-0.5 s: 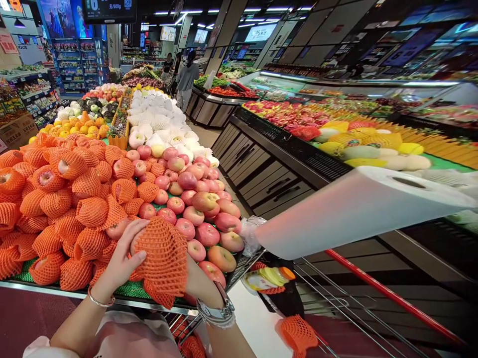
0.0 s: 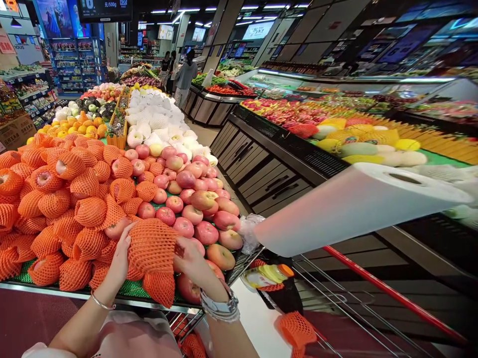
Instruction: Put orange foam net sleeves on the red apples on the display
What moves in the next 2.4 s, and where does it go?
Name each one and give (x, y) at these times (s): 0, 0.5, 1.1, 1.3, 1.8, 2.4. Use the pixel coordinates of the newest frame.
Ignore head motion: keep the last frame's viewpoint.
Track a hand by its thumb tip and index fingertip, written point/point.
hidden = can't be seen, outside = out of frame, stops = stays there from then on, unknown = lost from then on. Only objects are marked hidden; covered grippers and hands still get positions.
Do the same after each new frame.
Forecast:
orange foam net sleeve: (152, 247) (140, 232) (140, 232) (147, 231) (178, 238) (179, 235)
red apple: (149, 245) (142, 231) (144, 232) (150, 230) (177, 237) (178, 235)
left hand: (130, 233)/(138, 223) (122, 222)/(134, 220) (121, 220)/(139, 222) (123, 223)/(131, 216) (155, 237)/(158, 216) (170, 247)/(175, 249)
right hand: (160, 240)/(155, 240) (153, 249)/(156, 240) (149, 259)/(149, 251) (158, 253)/(175, 223) (196, 251)/(177, 234) (189, 244)/(175, 237)

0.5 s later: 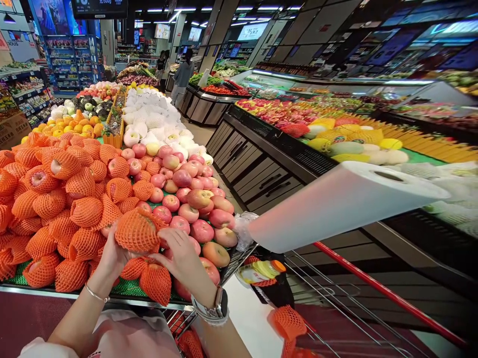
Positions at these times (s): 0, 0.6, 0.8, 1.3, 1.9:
orange foam net sleeve: (137, 232) (137, 231) (144, 231) (174, 236) (175, 234)
red apple: (139, 231) (140, 231) (147, 230) (173, 236) (174, 234)
left hand: (118, 222)/(131, 219) (117, 220)/(135, 222) (119, 223)/(128, 216) (151, 237)/(154, 216) (166, 246)/(171, 248)
right hand: (149, 249)/(153, 239) (145, 259)/(145, 251) (154, 253)/(170, 222) (192, 250)/(174, 232) (185, 243)/(171, 236)

